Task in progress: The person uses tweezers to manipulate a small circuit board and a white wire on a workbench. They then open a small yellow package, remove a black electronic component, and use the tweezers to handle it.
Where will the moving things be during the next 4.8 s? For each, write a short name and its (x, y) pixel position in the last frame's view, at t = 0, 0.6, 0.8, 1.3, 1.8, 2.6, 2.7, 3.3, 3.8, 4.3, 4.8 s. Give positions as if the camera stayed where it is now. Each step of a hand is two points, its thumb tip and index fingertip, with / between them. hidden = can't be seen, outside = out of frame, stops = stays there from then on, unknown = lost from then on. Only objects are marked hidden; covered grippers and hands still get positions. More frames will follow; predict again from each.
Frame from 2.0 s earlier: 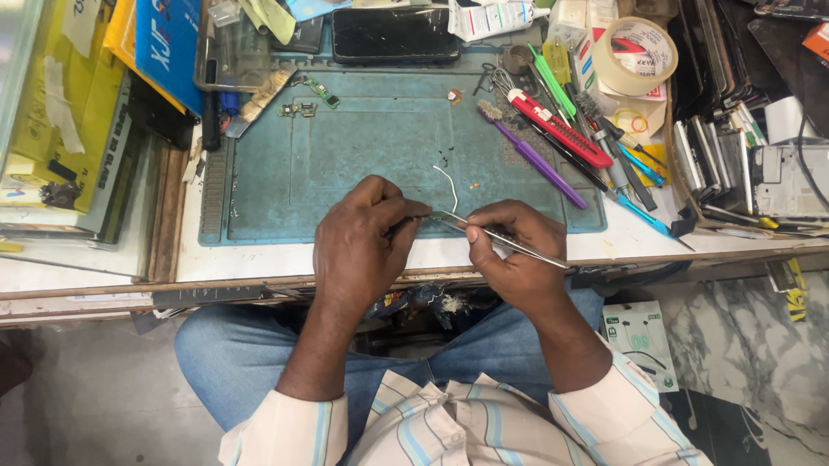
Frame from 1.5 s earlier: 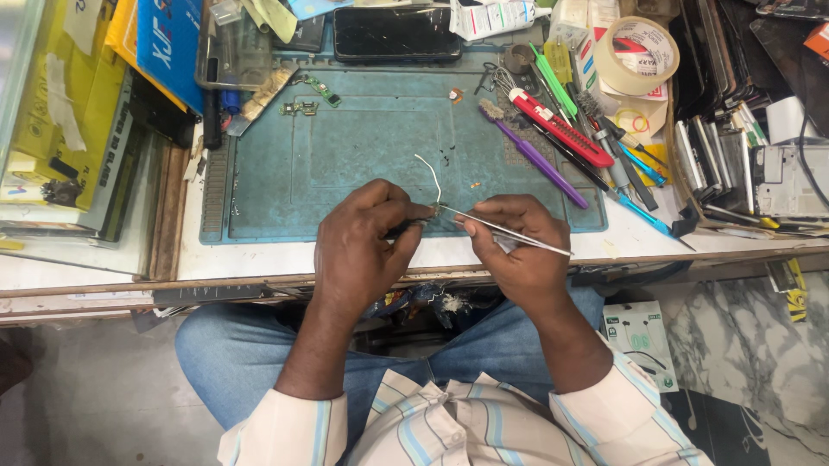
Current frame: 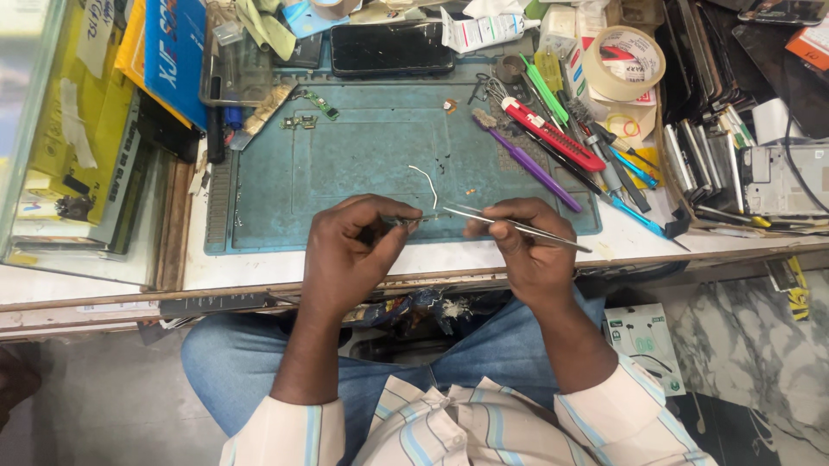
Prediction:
metal tweezers: (518, 228) (513, 183) stops
small green circuit board: (409, 220) (380, 192) (379, 188) (380, 153) (379, 152) (372, 157) (370, 157) (359, 158) stops
short white wire: (429, 183) (429, 183) (429, 183) (406, 96) (401, 75) (398, 70) (398, 80) (391, 77) (392, 91) (388, 95) (380, 100)
left hand: (405, 229)/(411, 211) (375, 198)/(377, 190) (377, 196)/(378, 189) (372, 161)/(375, 143) (379, 156)/(384, 139) (373, 163)/(366, 154) (372, 164)/(365, 154) (364, 163)/(356, 156) (365, 162)/(358, 159) stops
right hand: (495, 228)/(490, 212) (461, 209)/(489, 150) (436, 180)/(442, 154) (425, 111)/(419, 100) (422, 106)/(414, 103) (409, 118)/(400, 111) (403, 128)/(393, 120) (397, 125)/(394, 108) (393, 133)/(396, 121) (394, 135)/(397, 122) (392, 141)/(393, 125)

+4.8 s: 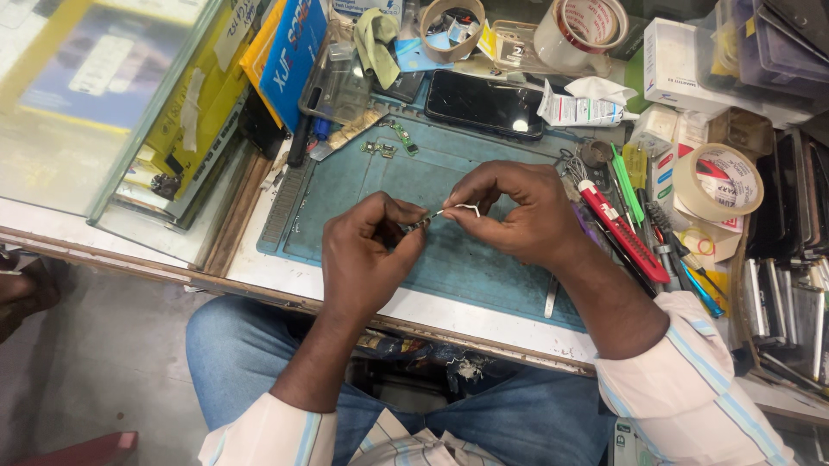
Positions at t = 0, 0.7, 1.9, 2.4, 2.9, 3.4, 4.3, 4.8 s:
right hand: (451, 217)/(458, 203) (447, 221)/(456, 202) (447, 225)/(454, 200) (444, 223)/(455, 201) (444, 229)/(453, 205) (453, 214)/(469, 188) (452, 216)/(462, 197) (451, 222)/(456, 201)

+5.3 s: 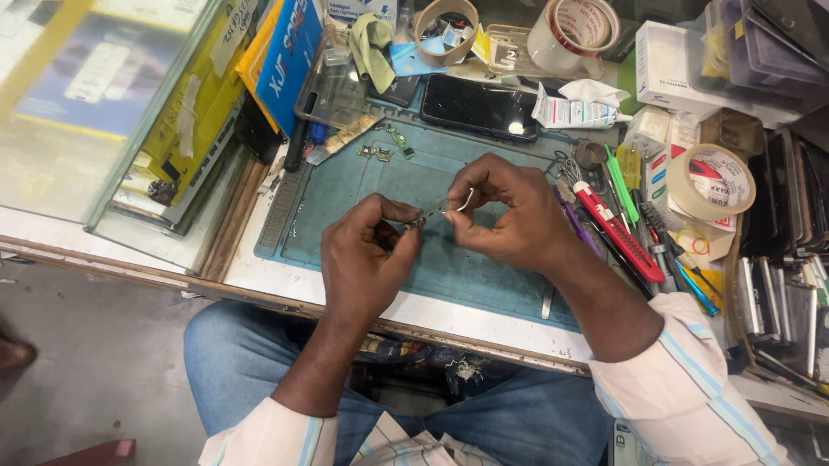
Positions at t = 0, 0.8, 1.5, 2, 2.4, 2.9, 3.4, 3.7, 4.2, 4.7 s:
short white wire: (465, 203) (453, 209) (460, 206) (455, 209) (456, 210) (452, 211) (449, 210) (453, 209) (451, 211) (447, 212)
right hand: (450, 220)/(459, 196) (441, 225)/(449, 202) (446, 223)/(453, 195) (443, 229)/(448, 199) (444, 225)/(450, 193) (440, 227)/(447, 195) (436, 234)/(443, 201) (443, 227)/(452, 194) (439, 230)/(450, 194) (436, 231)/(448, 196)

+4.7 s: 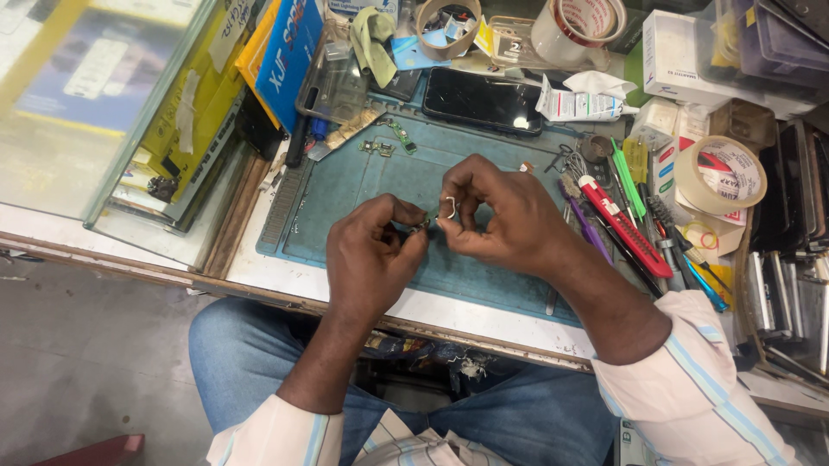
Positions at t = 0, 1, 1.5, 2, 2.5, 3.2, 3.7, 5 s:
short white wire: (452, 208) (453, 212) (457, 209) (454, 216) (455, 215) (455, 211) (482, 185) (479, 177)
right hand: (441, 228)/(452, 193) (444, 231)/(453, 193) (448, 227)/(460, 189) (446, 236)/(456, 196) (447, 233)/(458, 193) (446, 234)/(456, 192) (467, 206)/(467, 166) (489, 193)/(462, 169)

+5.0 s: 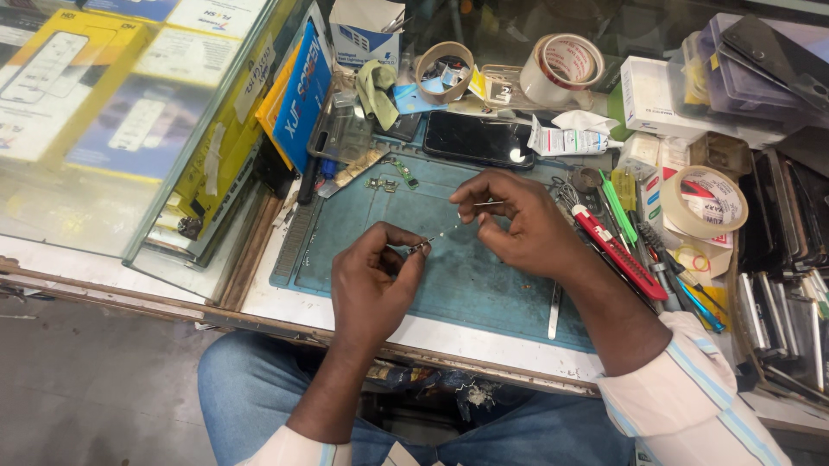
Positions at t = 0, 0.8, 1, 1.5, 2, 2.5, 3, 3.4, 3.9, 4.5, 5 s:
small green circuit board: (421, 245) (427, 235) (427, 235) (426, 235) (430, 232) (428, 230) (430, 232) stops
short white wire: (474, 207) (486, 227) (484, 226) (480, 232) (444, 206) (464, 197) (459, 203) (461, 202) (487, 185) (463, 215) (463, 215)
left hand: (421, 251)/(416, 248) (424, 249)/(420, 216) (422, 246)/(419, 218) (421, 248)/(419, 214) (417, 245)/(416, 216) (415, 243)/(413, 216) (416, 244)/(415, 217) (420, 246)/(417, 218) (429, 250)/(425, 226) (426, 251)/(426, 228) (418, 248)/(418, 223)
right hand: (484, 221)/(458, 200) (452, 239)/(456, 231) (451, 237)/(457, 232) (449, 239)/(453, 239) (460, 214)/(446, 209) (467, 204)/(455, 193) (459, 215)/(453, 196) (461, 208)/(462, 196) (494, 197)/(489, 181) (483, 203)/(473, 191) (462, 234)/(463, 230)

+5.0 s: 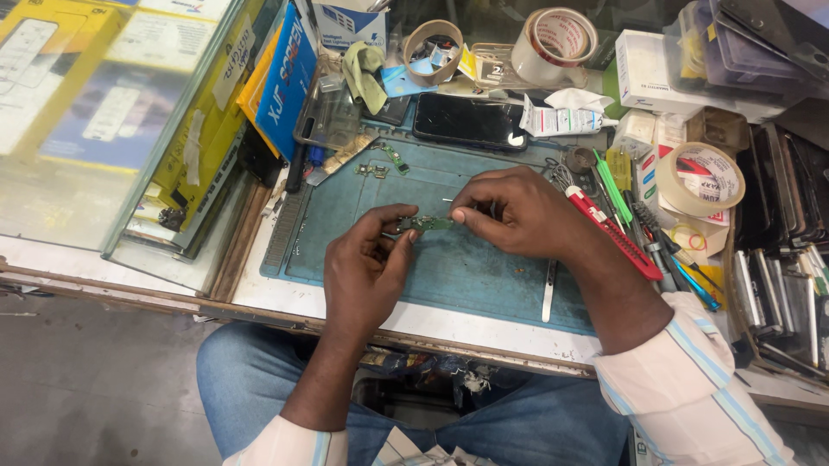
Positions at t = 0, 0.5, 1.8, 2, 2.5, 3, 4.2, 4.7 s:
small green circuit board: (426, 223) (428, 225) (438, 234) (441, 238) (434, 232) (435, 229) stops
left hand: (412, 235)/(412, 210) (418, 234)/(414, 215) (422, 238)/(419, 230) (427, 242)/(425, 233) (430, 243)/(423, 233) (424, 235)/(418, 232) (424, 231)/(425, 218) (429, 233)/(427, 230)
right hand: (457, 220)/(458, 215) (456, 228)/(462, 219) (455, 252)/(468, 237) (453, 258)/(470, 239) (455, 238)/(463, 222) (451, 244)/(458, 225) (455, 267)/(475, 248) (711, 239)/(724, 231)

